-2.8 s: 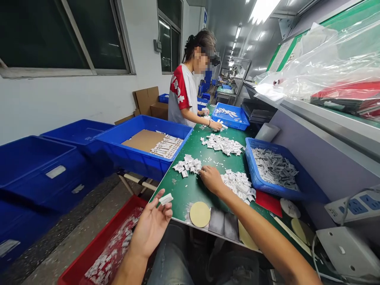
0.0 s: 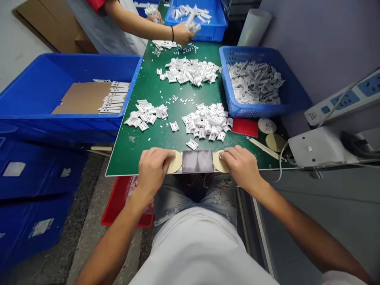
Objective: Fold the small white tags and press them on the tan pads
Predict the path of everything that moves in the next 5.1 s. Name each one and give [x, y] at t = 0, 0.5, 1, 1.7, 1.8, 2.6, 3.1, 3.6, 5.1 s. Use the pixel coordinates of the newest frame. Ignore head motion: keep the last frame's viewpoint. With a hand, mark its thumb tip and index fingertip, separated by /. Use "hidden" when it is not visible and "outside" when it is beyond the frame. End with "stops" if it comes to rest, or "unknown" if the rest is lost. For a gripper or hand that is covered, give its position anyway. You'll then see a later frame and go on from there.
small white tag: [172, 158] [171, 157] [169, 165] [172, 161] [170, 174] [166, 164] [167, 170] [160, 145] hidden
small white tag: [221, 157] [221, 167] [223, 164] [221, 161] [223, 173] [233, 162] [227, 170] [232, 140] hidden
small white tag: [174, 126] [174, 126] [174, 126] [174, 126] [174, 126] [174, 126] [174, 126] [174, 126] [164, 163]
small white tag: [192, 144] [192, 144] [192, 144] [192, 144] [192, 144] [192, 144] [192, 144] [192, 144] [219, 161]
left hand: [168, 167]/[172, 166] [168, 160]/[167, 157] [168, 165]/[172, 164] [170, 167]/[172, 167] [170, 166]/[172, 166] [167, 167]/[168, 158] [169, 156]/[168, 156] [170, 148]/[170, 146] [171, 159]/[172, 153]
right hand: [228, 166]/[224, 168] [227, 164]/[224, 161] [229, 165]/[225, 167] [226, 165]/[224, 167] [226, 165]/[224, 166] [231, 165]/[228, 157] [229, 155]/[226, 156] [228, 148]/[226, 147] [224, 165]/[217, 162]

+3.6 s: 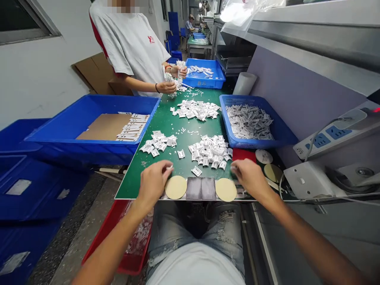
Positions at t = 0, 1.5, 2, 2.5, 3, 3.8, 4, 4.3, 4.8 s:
small white tag: [181, 154] [168, 187] [168, 190] [172, 202] [172, 195] [173, 203] [175, 192] [173, 198] [178, 188]
small white tag: [197, 171] [220, 188] [224, 200] [229, 206] [233, 195] [229, 203] [228, 194] [227, 200] [224, 189]
left hand: [178, 171]/[178, 169] [179, 181]/[179, 175] [170, 189]/[176, 182] [175, 191]/[179, 191] [175, 193]/[178, 188] [173, 191]/[177, 191] [173, 192]/[177, 191] [172, 193]/[175, 192] [174, 196]/[177, 197]
right hand: [230, 174]/[227, 173] [226, 191]/[220, 187] [228, 194]/[225, 196] [230, 193]/[227, 196] [232, 195]/[226, 191] [230, 193]/[227, 194] [231, 192]/[228, 192] [230, 192]/[226, 193] [231, 196]/[226, 197]

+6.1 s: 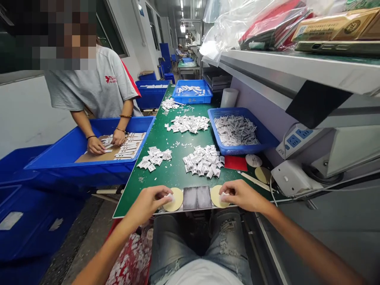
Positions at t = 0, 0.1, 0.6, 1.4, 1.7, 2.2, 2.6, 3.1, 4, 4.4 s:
small white tag: [169, 197] [168, 182] [175, 172] hidden hidden hidden hidden hidden hidden hidden
small white tag: [224, 196] [226, 176] [220, 171] hidden hidden hidden hidden hidden hidden hidden
small white tag: hidden hidden hidden hidden [141, 177] [168, 195] [175, 187] stops
small white tag: hidden hidden hidden hidden [162, 155] [215, 186] stops
left hand: [171, 188]/[172, 188] [172, 188]/[173, 187] [178, 175]/[177, 172] [157, 161]/[158, 157] [137, 175]/[142, 171] [166, 198]/[171, 194] [172, 196]/[174, 196] stops
right hand: [224, 185]/[222, 185] [224, 185]/[221, 185] [217, 174]/[216, 172] [167, 156]/[162, 154] [164, 155]/[163, 156] [214, 187]/[213, 186] [221, 192]/[219, 193] stops

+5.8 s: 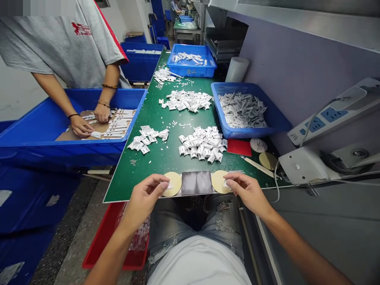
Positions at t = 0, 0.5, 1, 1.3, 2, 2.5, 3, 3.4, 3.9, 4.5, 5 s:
small white tag: [167, 185] [165, 182] [162, 160] [182, 147] hidden hidden hidden hidden hidden hidden hidden
small white tag: [227, 184] [225, 183] [229, 161] [193, 151] hidden hidden hidden hidden hidden hidden hidden
small white tag: hidden hidden hidden hidden [118, 164] [117, 207] [164, 184] [169, 185] [171, 176] [171, 182] [171, 192]
small white tag: hidden hidden hidden hidden hidden [177, 129] [216, 179] [220, 182] [223, 175] [222, 177] [222, 189]
left hand: [166, 184]/[167, 177] [169, 175]/[170, 173] [172, 165]/[172, 163] [185, 147]/[187, 141] [115, 164]/[121, 154] [116, 204]/[125, 190] [164, 188]/[169, 185] [169, 184]/[170, 188] [166, 189]/[166, 194] [168, 185]/[167, 183] [171, 186]/[172, 187]
right hand: [230, 184]/[224, 176] [226, 172]/[224, 171] [224, 167]/[222, 164] [193, 153]/[190, 151] [169, 142]/[167, 142] [169, 126]/[171, 130] [220, 182]/[213, 176] [223, 183]/[219, 182] [229, 185]/[226, 187] [224, 179]/[222, 178] [224, 181]/[221, 184]

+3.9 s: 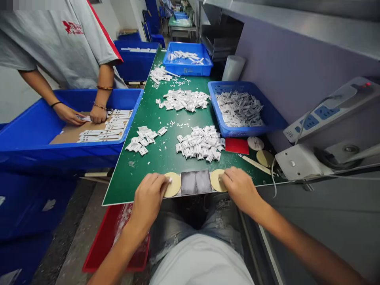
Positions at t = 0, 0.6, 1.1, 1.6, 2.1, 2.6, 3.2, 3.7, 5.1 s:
small white tag: [169, 180] [169, 186] [170, 196] [172, 187] [156, 189] [157, 189] [167, 189] [165, 189] [182, 150]
small white tag: [221, 177] [220, 180] [220, 192] [217, 184] [224, 195] [215, 169] [216, 167] [221, 184] [196, 158]
left hand: [165, 193]/[165, 198] [166, 189]/[166, 188] [170, 191]/[170, 191] [170, 201]/[172, 201] [156, 190]/[162, 183] [158, 186]/[164, 175] [168, 192]/[167, 186] [169, 190]/[169, 187] [188, 152]/[187, 150]
right hand: [227, 187]/[224, 190] [223, 182]/[221, 180] [222, 184]/[219, 187] [222, 193]/[219, 195] [230, 200]/[225, 191] [214, 182]/[210, 179] [216, 169]/[216, 168] [222, 186]/[216, 182] [198, 159]/[194, 157]

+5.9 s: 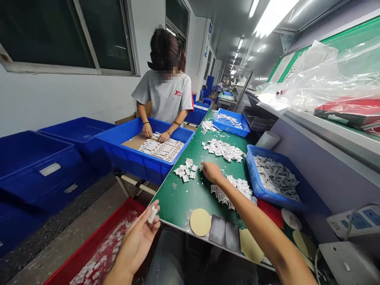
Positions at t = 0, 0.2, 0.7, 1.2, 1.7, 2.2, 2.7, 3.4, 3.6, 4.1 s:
small white tag: [153, 215] [147, 232] [201, 214] [198, 232] [188, 234] [204, 212] [203, 224] [204, 223] [206, 232] [205, 216]
small white tag: [201, 166] [217, 171] [259, 238] [256, 260] [280, 260] [250, 231] [253, 247] [283, 262] [280, 261] [263, 249]
left hand: [155, 210]/[158, 201] [152, 223]/[155, 211] [202, 219]/[205, 209] [203, 223]/[202, 221] [191, 238]/[190, 227] [201, 219]/[201, 219] [205, 220]/[203, 221] [208, 222]/[209, 219] [212, 220]/[215, 215] [211, 222]/[207, 215]
right hand: [200, 167]/[201, 163] [215, 170]/[212, 167] [259, 240]/[254, 236] [256, 244]/[254, 245] [279, 268]/[273, 254] [258, 243]/[251, 240] [257, 242]/[253, 243] [283, 266]/[276, 256] [270, 251]/[267, 245] [261, 248]/[254, 238]

